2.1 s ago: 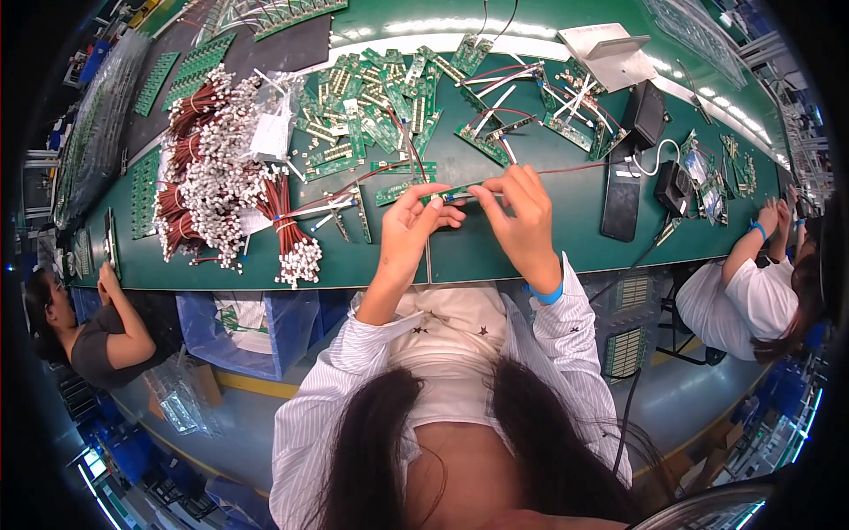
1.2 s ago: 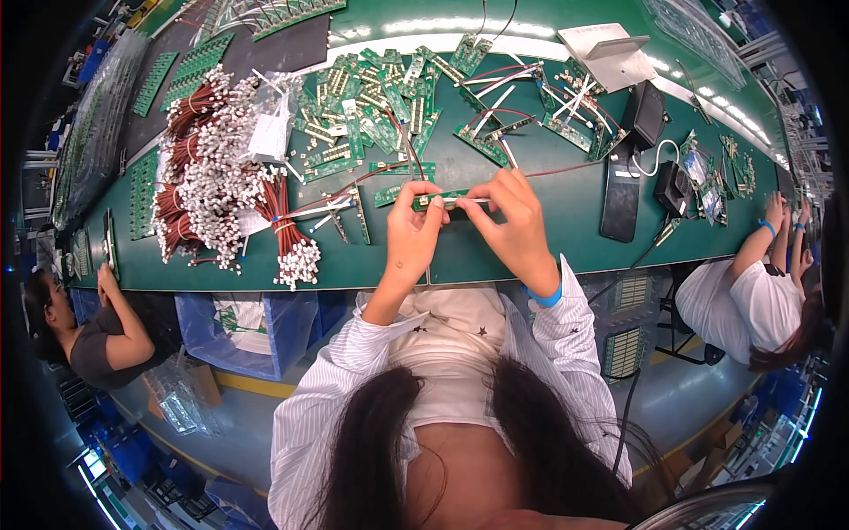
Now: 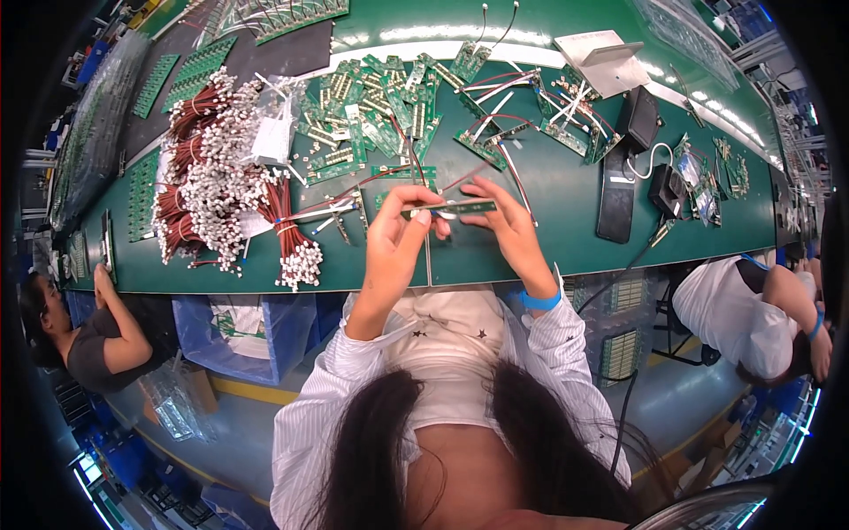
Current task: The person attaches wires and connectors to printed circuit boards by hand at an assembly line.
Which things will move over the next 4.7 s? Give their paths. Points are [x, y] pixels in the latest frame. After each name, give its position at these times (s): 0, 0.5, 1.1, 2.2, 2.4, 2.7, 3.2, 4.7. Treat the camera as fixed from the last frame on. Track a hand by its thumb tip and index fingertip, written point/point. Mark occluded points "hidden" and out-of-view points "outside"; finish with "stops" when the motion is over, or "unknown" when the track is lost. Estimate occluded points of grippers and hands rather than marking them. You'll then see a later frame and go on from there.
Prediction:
pair of green circuit boards joined by cables: [451, 208] [472, 265] [495, 333] [410, 242] [441, 229] [447, 226] [448, 226] [456, 223]
left hand: [427, 211]/[434, 198] [457, 257]/[460, 244] [481, 327]/[494, 315] [366, 220]/[377, 198] [408, 213]/[415, 196] [421, 215]/[429, 192] [419, 216]/[433, 189] [432, 222]/[433, 197]
right hand: [488, 201]/[475, 185] [457, 214]/[433, 205] [456, 332]/[434, 333] [463, 273]/[456, 264] [472, 251]/[466, 231] [478, 239]/[464, 217] [485, 244]/[465, 217] [491, 244]/[474, 218]

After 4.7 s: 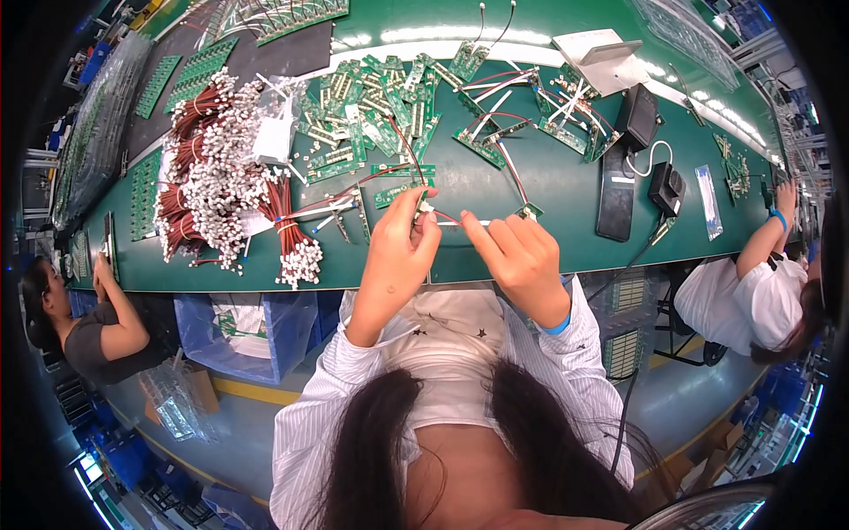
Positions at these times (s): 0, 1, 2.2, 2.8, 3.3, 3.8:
pair of green circuit boards joined by cables: [454, 220] [448, 214] [455, 217] [721, 161] [723, 143] [683, 123]
green circuit board with white ribbon and red wire: [391, 195] [391, 195] [391, 195] [391, 195] [404, 189] [392, 175]
left hand: [431, 220]/[432, 195] [447, 224]/[444, 201] [449, 224]/[451, 204] [393, 203]/[391, 180] [399, 209]/[396, 191] [395, 208]/[392, 193]
right hand: [490, 242]/[472, 215] [464, 227]/[463, 214] [475, 235]/[468, 217] [714, 166]/[716, 166] [740, 145]/[741, 150] [628, 130]/[620, 118]

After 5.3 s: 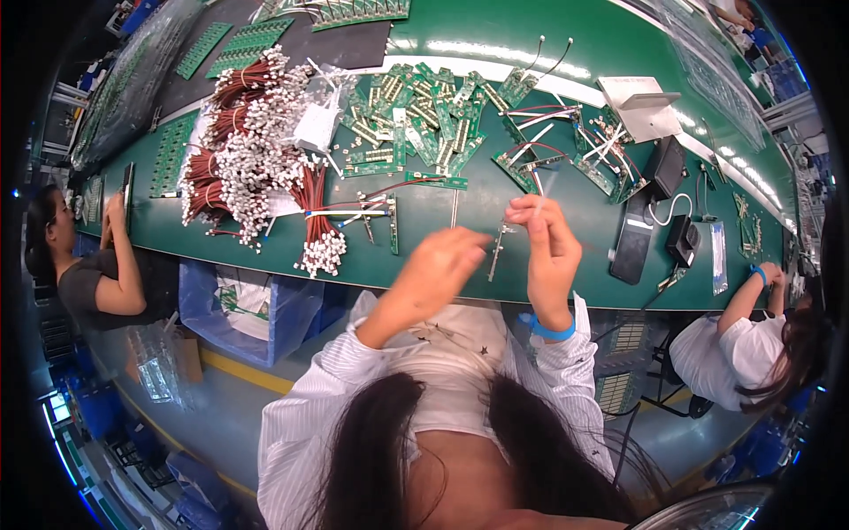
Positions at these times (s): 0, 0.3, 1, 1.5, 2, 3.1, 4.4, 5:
green circuit board with white ribbon and red wire: [497, 252] [534, 247] [538, 215] [538, 195] [527, 188] hidden [523, 173] [531, 182]
narrow green circuit board with white back: hidden hidden [415, 159] [512, 156] [509, 145] [499, 167] [513, 142] [514, 170]
left hand: [479, 255]/[481, 245] [359, 163]/[355, 146] [381, 163]/[385, 163] [493, 161]/[501, 161] [503, 163]/[515, 165] [491, 173]/[499, 169] [494, 155]/[501, 163] [487, 172]/[492, 174]
right hand: [534, 218]/[518, 216] [555, 218]/[538, 216] [532, 170]/[517, 175] [545, 167]/[530, 160] [533, 165]/[519, 158] [523, 181]/[519, 170] [549, 177]/[547, 177] [549, 193]/[556, 197]

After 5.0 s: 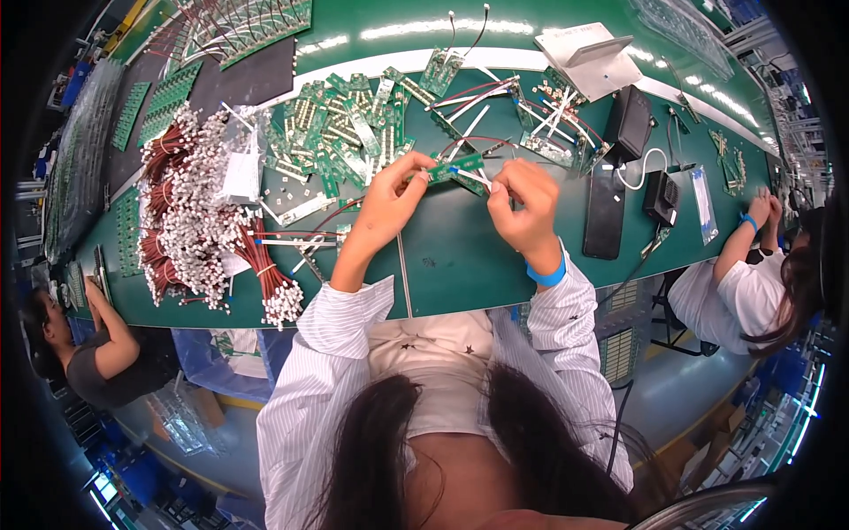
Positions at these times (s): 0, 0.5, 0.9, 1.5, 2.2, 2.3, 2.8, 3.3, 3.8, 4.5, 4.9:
green circuit board with white ribbon and red wire: [471, 184] [447, 193] [446, 194] [444, 195] [447, 196] [447, 194] [445, 192] [447, 185] [449, 187] [449, 190] [455, 177]
right hand: [496, 188]/[505, 191] [477, 192]/[483, 193] [473, 190]/[480, 193] [472, 190]/[477, 192] [471, 187]/[476, 192] [471, 188]/[477, 192] [473, 183]/[475, 190] [467, 177]/[464, 174] [468, 176]/[462, 175] [465, 184]/[460, 179] [471, 175]/[468, 166]

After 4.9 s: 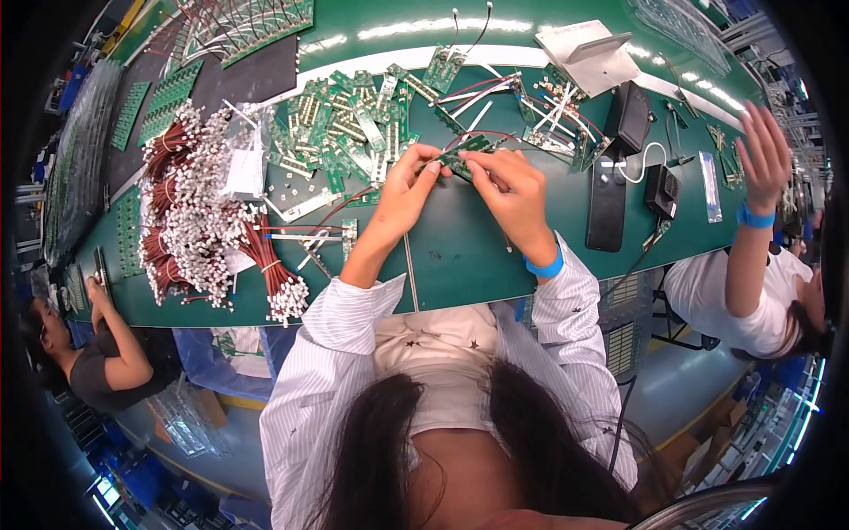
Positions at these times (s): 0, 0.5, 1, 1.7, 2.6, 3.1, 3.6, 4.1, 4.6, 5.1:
green circuit board with white ribbon and red wire: [459, 171] [456, 170] [455, 170] [452, 174] [461, 175] [477, 217] [456, 218] [437, 218] [447, 220] [457, 223]
narrow green circuit board with white back: [458, 151] [458, 153] [458, 154] [458, 156] [436, 171] [416, 203] [413, 185] [374, 197] [390, 222] [401, 234]
large green circuit board panel with wires: [267, 25] [267, 25] [267, 25] [267, 25] [267, 25] [267, 25] [289, 8] [255, 2] outside outside
left hand: [438, 164]/[444, 160] [441, 169]/[444, 157] [442, 170]/[444, 158] [441, 169]/[440, 162] [431, 182]/[427, 176] [329, 67]/[370, 74] [306, 32]/[303, 31] [291, 29]/[274, 40] [233, 12]/[222, 25] outside
right hand: [475, 169]/[472, 160] [473, 168]/[474, 163] [473, 168]/[473, 163] [469, 172]/[469, 165] [461, 172]/[468, 152] [455, 191]/[450, 191] [436, 178]/[426, 182] [398, 186]/[395, 194] [381, 216]/[387, 207] [495, 159]/[465, 138]

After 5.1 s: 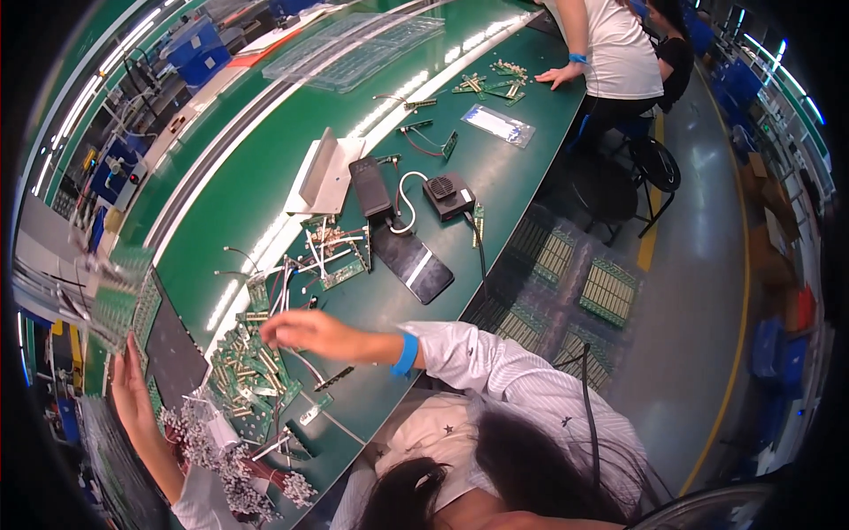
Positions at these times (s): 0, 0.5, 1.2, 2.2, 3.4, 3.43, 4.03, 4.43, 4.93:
large green circuit board panel with wires: [122, 299] [360, 235] [480, 156] [458, 193] stops
left hand: [117, 353]/[124, 339] [301, 298]/[323, 294] [356, 300]/[383, 294] [360, 465]/[347, 434] [335, 491]/[321, 465] [334, 490]/[321, 465] [330, 487]/[316, 467] [315, 488]/[311, 464] [312, 473]/[304, 448]
right hand: [280, 343]/[268, 342] [416, 262]/[386, 254] [530, 174]/[511, 171] [373, 443]/[329, 452] [357, 478]/[307, 492] [356, 478]/[306, 492] [355, 477]/[303, 488] [352, 472]/[297, 482] [340, 464]/[290, 471]

